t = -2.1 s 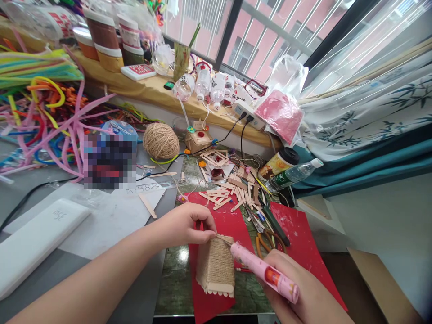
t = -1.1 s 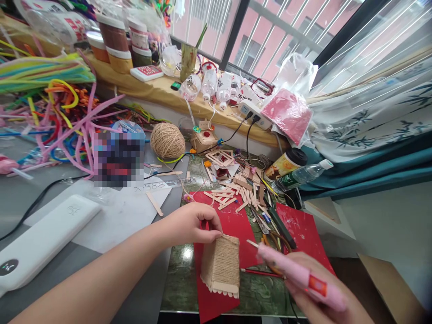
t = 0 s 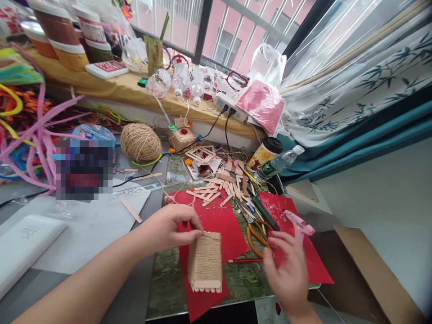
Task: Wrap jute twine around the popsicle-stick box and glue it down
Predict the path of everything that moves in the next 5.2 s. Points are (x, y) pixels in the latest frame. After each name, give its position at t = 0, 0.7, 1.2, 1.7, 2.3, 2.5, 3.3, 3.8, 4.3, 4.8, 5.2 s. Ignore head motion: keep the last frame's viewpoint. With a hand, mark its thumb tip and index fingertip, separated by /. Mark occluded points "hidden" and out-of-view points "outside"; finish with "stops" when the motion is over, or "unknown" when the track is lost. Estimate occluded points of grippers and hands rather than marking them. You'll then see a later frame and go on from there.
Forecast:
jute twine strand: (172, 199) (192, 207) (192, 206) (194, 202) (194, 203) (193, 203) (192, 219) (192, 212) (194, 211) (193, 212) (199, 211)
left hand: (199, 233)/(198, 236) (197, 240)/(202, 242) (195, 242)/(203, 244) (199, 236)/(198, 234) (201, 230)/(204, 232) (194, 203)/(194, 215) (196, 203)/(198, 209) (175, 182)/(167, 198) (189, 194)/(186, 194) (186, 186)/(186, 192) (187, 187)/(186, 193)
right hand: (267, 250)/(273, 241) (215, 261)/(217, 240) (214, 261)/(215, 241) (214, 262)/(215, 241) (218, 262)/(214, 242) (218, 262)/(215, 242) (224, 273)/(215, 274) (237, 268)/(234, 273) (232, 215)/(233, 218) (225, 195)/(224, 198) (232, 194)/(227, 203)

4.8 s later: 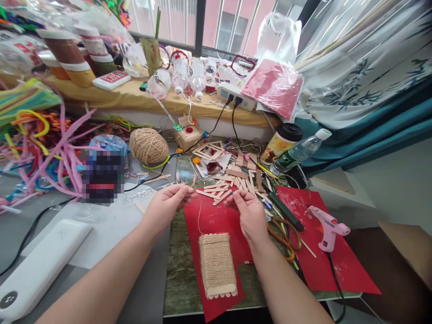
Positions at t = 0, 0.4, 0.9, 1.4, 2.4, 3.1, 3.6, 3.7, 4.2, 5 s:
jute twine strand: (199, 213) (205, 212) (202, 211) (202, 212) (203, 213) (203, 213) (201, 220) (200, 221) (198, 223) (196, 218)
left hand: (191, 187)/(192, 192) (192, 187)/(192, 193) (192, 187)/(193, 191) (199, 195)/(200, 192) (188, 188)/(187, 201) (194, 197)/(186, 216) (199, 205)/(199, 207) (195, 199)/(194, 207) (195, 197)/(196, 207) (194, 194)/(186, 213)
right hand: (234, 193)/(233, 196) (242, 191)/(238, 201) (234, 196)/(235, 199) (245, 191)/(243, 208) (246, 190)/(245, 211) (239, 193)/(239, 204) (230, 201)/(234, 203) (229, 201)/(233, 204) (228, 200)/(228, 205) (233, 194)/(233, 208)

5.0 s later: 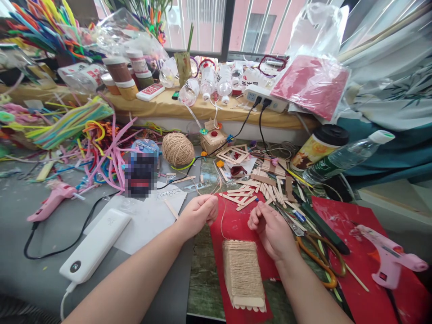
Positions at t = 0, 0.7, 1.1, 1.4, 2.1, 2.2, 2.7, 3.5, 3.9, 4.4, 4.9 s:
jute twine strand: (221, 221) (223, 229) (231, 227) (230, 228) (225, 227) (225, 226) (225, 224) (230, 232) (231, 233) hidden hidden
left hand: (220, 198)/(211, 215) (227, 205)/(230, 211) (237, 215)/(233, 229) (236, 218)/(231, 230) (226, 214)/(231, 221) (225, 212)/(227, 220) (227, 208)/(224, 213) (240, 250)/(241, 240) (236, 244)/(232, 241) (229, 246)/(238, 238) (238, 263)/(229, 236)
right hand: (260, 201)/(260, 216) (253, 205)/(250, 211) (238, 219)/(237, 215) (240, 219)/(235, 221) (253, 208)/(253, 221) (256, 205)/(255, 222) (253, 207)/(257, 211) (249, 245)/(247, 232) (252, 248)/(247, 238) (255, 249)/(248, 241) (244, 257)/(240, 243)

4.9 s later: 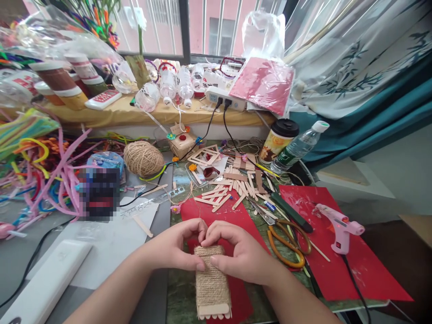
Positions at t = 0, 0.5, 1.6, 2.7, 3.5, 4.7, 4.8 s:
twine-wrapped popsicle-stick box: (213, 282) (207, 279) (206, 231) (200, 226) (196, 222) (195, 243) (196, 244)
jute twine strand: hidden hidden hidden (225, 213) (219, 219) (219, 233) (220, 234)
left hand: (205, 272)/(198, 244) (204, 257)/(204, 244) (198, 217)/(200, 200) (190, 209)/(191, 195) (197, 212)/(189, 196) (188, 223)/(197, 203) (189, 223)/(198, 203)
right hand: (210, 264)/(205, 250) (224, 220)/(222, 219) (214, 223)/(215, 209) (226, 215)/(226, 215) (223, 221)/(221, 226) (218, 237)/(210, 217) (219, 237)/(211, 218)

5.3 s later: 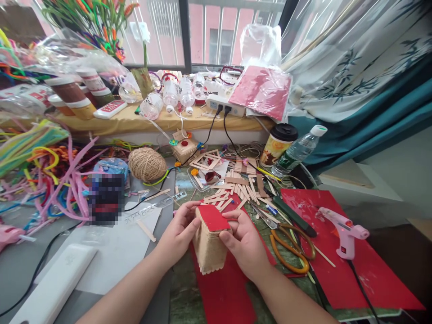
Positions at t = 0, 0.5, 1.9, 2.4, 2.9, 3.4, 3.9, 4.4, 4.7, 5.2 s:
twine-wrapped popsicle-stick box: (211, 238) (208, 236) (203, 241) (200, 242) (204, 256) (204, 250) (207, 251) (205, 246) (206, 246) (202, 244)
jute twine strand: (224, 232) (227, 226) (220, 221) (215, 232) (218, 230) (223, 228) (223, 220) stops
left hand: (199, 220)/(202, 205) (207, 235)/(207, 203) (200, 227)/(205, 210) (202, 236)/(207, 216) (202, 231)/(213, 223) (194, 238)/(209, 223) (196, 223)/(209, 215) (204, 237)/(203, 221) (201, 236)/(201, 222) (191, 236)/(191, 222)
right hand: (222, 231)/(224, 219) (227, 228)/(227, 224) (219, 241)/(217, 241) (218, 241)/(212, 233) (222, 237)/(215, 231) (222, 243)/(223, 244) (221, 230)/(218, 228) (221, 227)/(217, 230) (227, 227)/(225, 230) (230, 223)/(228, 226)

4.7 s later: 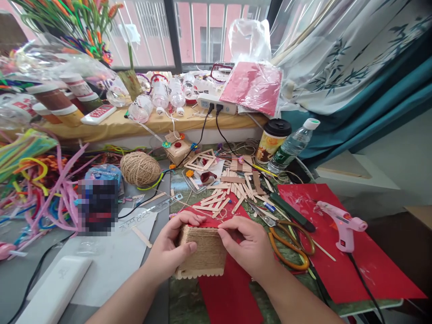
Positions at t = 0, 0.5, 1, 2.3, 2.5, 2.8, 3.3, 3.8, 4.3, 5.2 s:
twine-wrapped popsicle-stick box: (201, 250) (196, 249) (194, 248) (192, 244) (192, 242) (193, 241) (193, 243) (194, 242) (194, 242) (191, 247)
jute twine strand: (220, 219) (220, 222) (217, 222) (208, 223) (208, 223) (209, 223) (211, 223) (211, 221) (210, 222) (211, 225)
left hand: (195, 241)/(195, 226) (184, 241)/(184, 227) (180, 236)/(181, 223) (182, 240)/(187, 230) (186, 242)/(191, 233) (186, 239)/(191, 230) (183, 238)/(187, 228) (183, 236)/(187, 227) (186, 239)/(190, 229) (180, 238)/(185, 227)

